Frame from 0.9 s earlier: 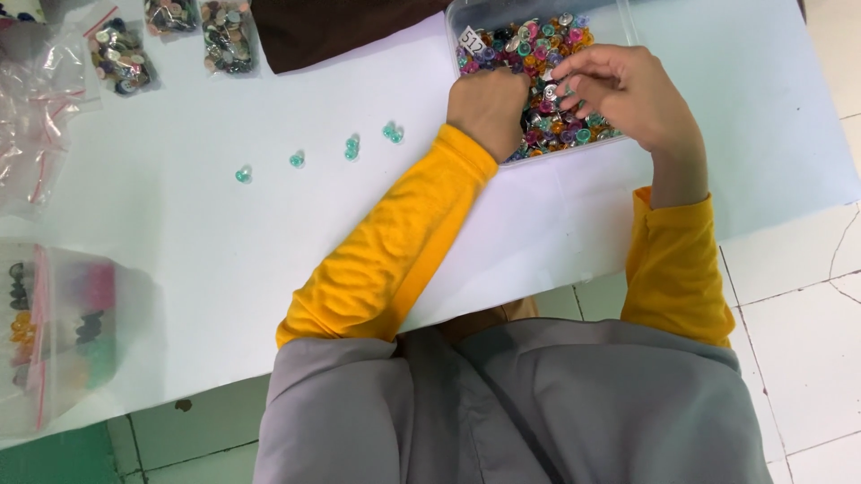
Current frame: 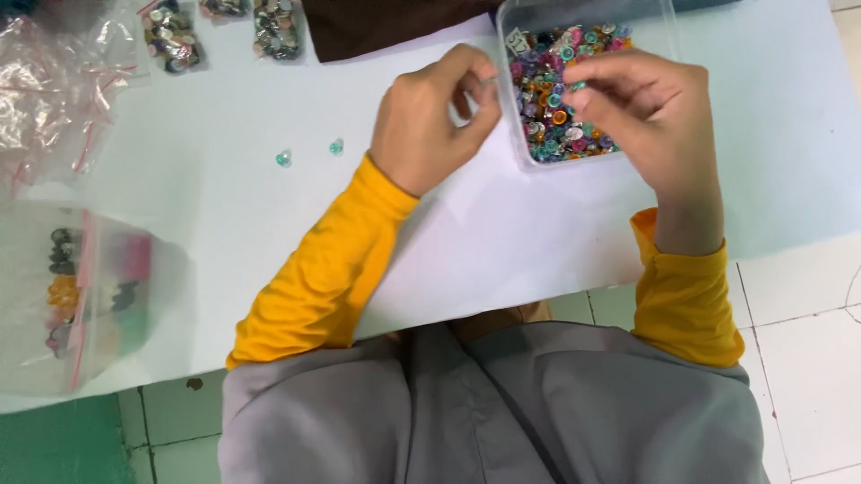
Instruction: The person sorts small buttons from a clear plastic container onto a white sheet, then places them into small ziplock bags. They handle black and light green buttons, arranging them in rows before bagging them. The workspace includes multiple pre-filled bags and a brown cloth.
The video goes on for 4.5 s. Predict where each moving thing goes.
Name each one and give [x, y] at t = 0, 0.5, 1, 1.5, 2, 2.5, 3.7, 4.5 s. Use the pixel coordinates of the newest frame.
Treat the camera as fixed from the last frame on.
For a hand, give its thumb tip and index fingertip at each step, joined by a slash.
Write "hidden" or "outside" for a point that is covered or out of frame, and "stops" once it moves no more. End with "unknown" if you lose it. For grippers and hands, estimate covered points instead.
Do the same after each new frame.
light green button: hidden hidden [288, 163] [298, 157] [312, 157] [318, 162] [311, 160] [311, 160]
light green button: [576, 86] [352, 158] [348, 156] [344, 145] [350, 145] stops
left hand: [488, 94]/[485, 80] [307, 164]/[307, 155] [294, 178]/[290, 157] [305, 170]/[298, 146] [318, 166]/[315, 144] [322, 173]/[310, 143] [603, 140]/[605, 86] [549, 106]/[555, 104]
right hand: [572, 93]/[567, 74] [358, 162]/[347, 154] [353, 163]/[339, 139] [349, 147]/[346, 140] [349, 147]/[353, 137] [357, 160]/[351, 137] [593, 137]/[612, 111] [570, 126]/[584, 115]

